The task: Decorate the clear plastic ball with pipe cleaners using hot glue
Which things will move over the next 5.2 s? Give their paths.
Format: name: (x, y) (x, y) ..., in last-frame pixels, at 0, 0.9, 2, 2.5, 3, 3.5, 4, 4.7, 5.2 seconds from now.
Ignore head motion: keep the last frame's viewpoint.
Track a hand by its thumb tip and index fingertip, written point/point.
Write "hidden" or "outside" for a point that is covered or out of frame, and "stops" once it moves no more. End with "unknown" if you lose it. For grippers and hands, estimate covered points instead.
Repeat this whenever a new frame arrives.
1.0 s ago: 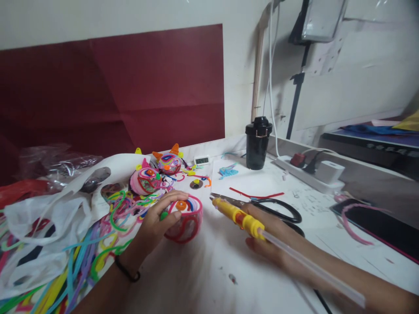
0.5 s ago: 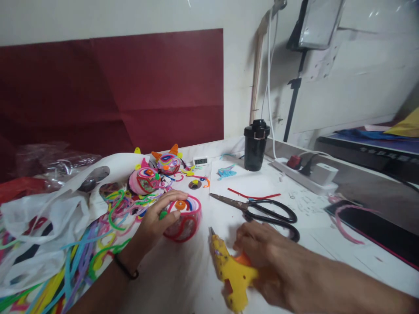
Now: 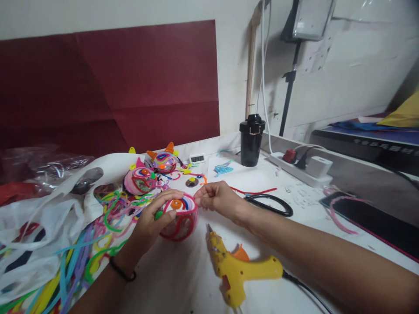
left hand: (176, 209)/(181, 201) (178, 212)/(182, 202) (184, 216)/(189, 207) (184, 216)/(188, 207) (185, 217)/(188, 207) (184, 217)/(187, 207) (182, 219)/(180, 199) (182, 219)/(180, 199) (183, 219)/(183, 196)
right hand: (193, 204)/(196, 202) (195, 206)/(188, 207) (206, 216)/(197, 221) (204, 216)/(194, 218) (204, 217)/(197, 218) (203, 217)/(197, 221) (201, 217)/(194, 219) (198, 219)/(195, 221) (192, 218)/(193, 213)

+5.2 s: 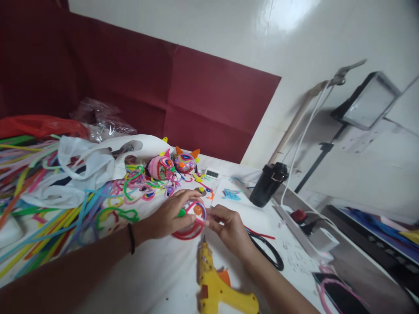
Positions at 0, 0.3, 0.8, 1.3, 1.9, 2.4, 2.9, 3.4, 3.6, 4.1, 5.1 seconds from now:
clear plastic ball with pipe cleaner eye and green nose: (190, 219) (188, 220) (188, 223) (190, 226) (192, 227) stops
left hand: (193, 216)/(201, 198) (191, 214)/(203, 195) (188, 216)/(200, 193) (182, 230)/(189, 197) (185, 231)/(194, 197) (190, 233)/(197, 198) (189, 236)/(198, 200) (182, 235)/(192, 202) (181, 236)/(189, 202) (182, 235)/(193, 203) (184, 236)/(198, 203)
right hand: (201, 219)/(200, 216) (202, 219)/(199, 215) (203, 222)/(198, 215) (206, 227)/(196, 216) (208, 228)/(199, 215) stops

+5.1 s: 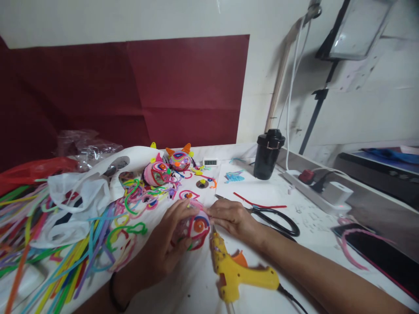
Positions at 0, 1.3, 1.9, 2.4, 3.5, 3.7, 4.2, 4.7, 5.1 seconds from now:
right hand: (210, 224)/(200, 216) (209, 224)/(199, 215) (210, 224)/(199, 214) (209, 224)/(199, 214) (210, 225)/(201, 209) (211, 224)/(201, 207) (212, 223)/(202, 208) (203, 234)/(196, 209) (202, 231)/(196, 212)

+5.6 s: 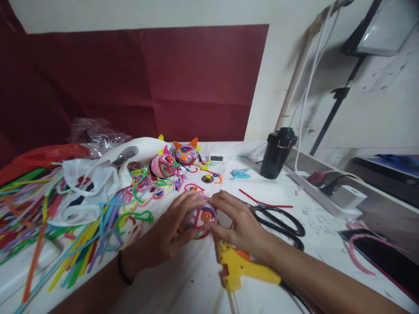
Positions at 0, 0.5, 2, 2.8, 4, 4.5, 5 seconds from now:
yellow hot glue gun: (235, 265) (235, 265) (224, 276) (219, 267) (253, 212) (245, 224) (233, 240)
clear plastic ball with pipe cleaner eye and green nose: (202, 217) (201, 217) (193, 208) (194, 209) (198, 214) stops
left hand: (194, 231)/(202, 201) (190, 228)/(203, 202) (191, 204)/(203, 191) (191, 204)/(205, 193) (189, 220)/(199, 199) stops
right hand: (208, 223)/(204, 205) (208, 222)/(204, 202) (243, 289)/(221, 262) (236, 278)/(221, 256) (263, 226)/(249, 210) (251, 234)/(242, 215) (240, 252)/(228, 236)

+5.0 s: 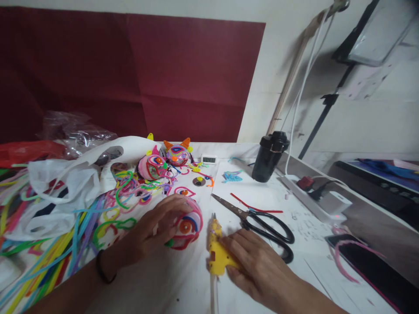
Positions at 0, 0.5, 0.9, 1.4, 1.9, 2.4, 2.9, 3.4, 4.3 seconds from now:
yellow hot glue gun: (223, 254) (216, 265) stops
clear plastic ball with pipe cleaner eye and green nose: (184, 224) (183, 226) (182, 226) (180, 224) (183, 221) (185, 219) (187, 219) (189, 218) (190, 217)
left hand: (177, 230)/(188, 209) (179, 231)/(190, 209) (178, 229)/(187, 206) (176, 229)/(177, 190) (177, 219)/(168, 191) (176, 212)/(168, 215) (180, 219)/(178, 213) (186, 233)/(185, 208) (186, 226)/(183, 198)
right hand: (230, 264)/(218, 247) (205, 229)/(201, 226) (193, 232)/(187, 221) (193, 236)/(188, 224) (196, 231)/(192, 227) (192, 234)/(195, 233) (193, 233)/(195, 230) (201, 237)/(189, 237) (206, 226)/(195, 227)

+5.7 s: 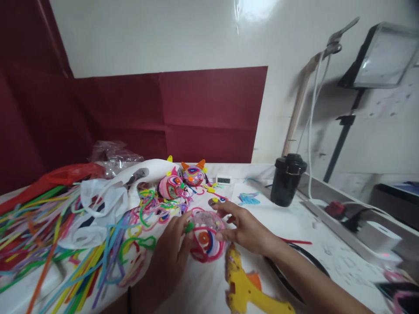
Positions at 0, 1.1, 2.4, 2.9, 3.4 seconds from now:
white felt sheet with cut-out holes: (147, 171) (147, 171) (147, 171) (142, 174) (138, 177)
left hand: (190, 231)/(192, 215) (179, 192)/(172, 178) (168, 186)/(154, 178) unknown
right hand: (214, 235)/(210, 209) (215, 239)/(208, 219) (216, 237)/(212, 224) stops

